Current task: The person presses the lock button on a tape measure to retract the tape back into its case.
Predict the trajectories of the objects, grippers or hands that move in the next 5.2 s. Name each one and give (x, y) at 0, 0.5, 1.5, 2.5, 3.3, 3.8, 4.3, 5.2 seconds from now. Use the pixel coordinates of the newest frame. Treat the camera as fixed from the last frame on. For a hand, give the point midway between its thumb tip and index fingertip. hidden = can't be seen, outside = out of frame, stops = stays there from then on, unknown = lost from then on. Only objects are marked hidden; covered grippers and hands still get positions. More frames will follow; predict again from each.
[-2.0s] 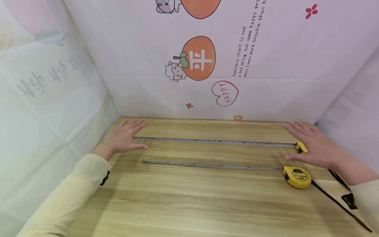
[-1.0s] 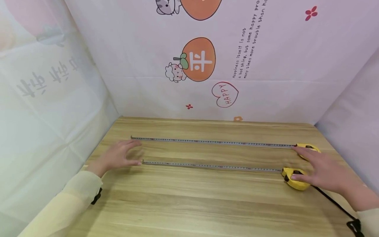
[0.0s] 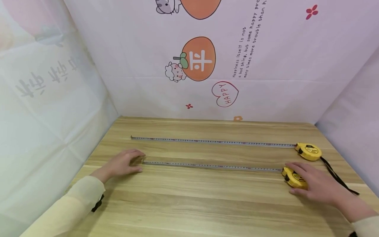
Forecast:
yellow tape measure: (295, 178) (295, 178) (294, 178) (298, 168) (301, 158) (303, 153) (305, 152) (306, 150)
left hand: (148, 162) (148, 162) (148, 163) (145, 154) (142, 143) (141, 138) (139, 134) (138, 133)
right hand: (290, 178) (291, 178) (292, 178) (294, 169) (299, 160) (299, 155) stops

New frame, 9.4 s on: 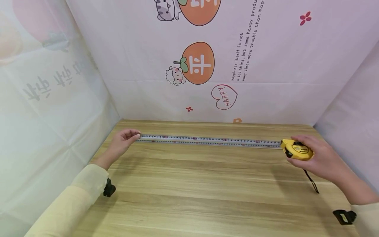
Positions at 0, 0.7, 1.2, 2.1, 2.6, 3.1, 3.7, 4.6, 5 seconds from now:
yellow tape measure: (297, 150) (297, 151) (296, 151) (289, 153) (286, 153) (284, 153) (280, 153) (275, 152) (275, 152)
left hand: (144, 135) (146, 135) (146, 135) (145, 135) (147, 136) (148, 136) (148, 136) (153, 137) (155, 137)
right hand: (293, 151) (293, 151) (293, 151) (286, 153) (284, 154) (283, 154) (278, 153) (274, 153) (273, 153)

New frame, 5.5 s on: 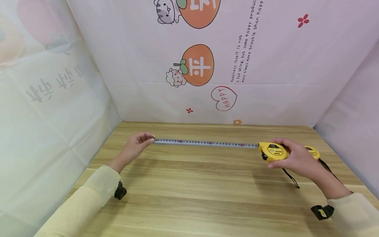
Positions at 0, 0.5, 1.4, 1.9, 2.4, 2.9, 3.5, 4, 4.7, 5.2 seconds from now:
yellow tape measure: (274, 152) (272, 152) (273, 153) (271, 152) (270, 152) (268, 152) (268, 152) (267, 153) stops
left hand: (158, 140) (160, 140) (164, 141) (165, 141) (167, 141) (168, 142) (169, 142) (171, 143) (173, 143) (175, 144)
right hand: (272, 152) (272, 152) (271, 153) (269, 153) (268, 152) (268, 152) (267, 153) (266, 154) stops

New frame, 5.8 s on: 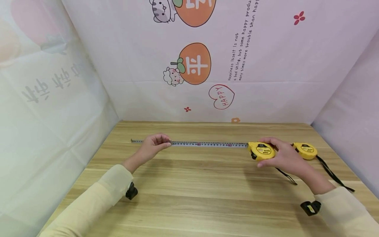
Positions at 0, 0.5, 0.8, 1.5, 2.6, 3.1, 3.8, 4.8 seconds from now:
yellow tape measure: (262, 151) (260, 151) (259, 151) (257, 151) (253, 152) (251, 151) (248, 150) (247, 151)
left hand: (174, 143) (176, 144) (177, 144) (178, 144) (180, 145) (181, 145) stops

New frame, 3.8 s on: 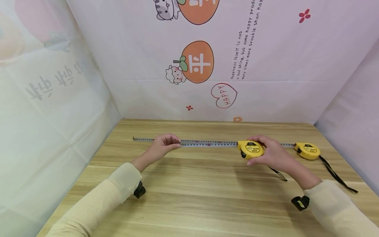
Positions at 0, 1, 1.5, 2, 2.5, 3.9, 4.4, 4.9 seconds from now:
yellow tape measure: (251, 149) (249, 151) (247, 151) (246, 151) (245, 152) (242, 151) stops
right hand: (250, 151) (248, 152) (246, 152) (245, 152) (244, 153) (241, 153) stops

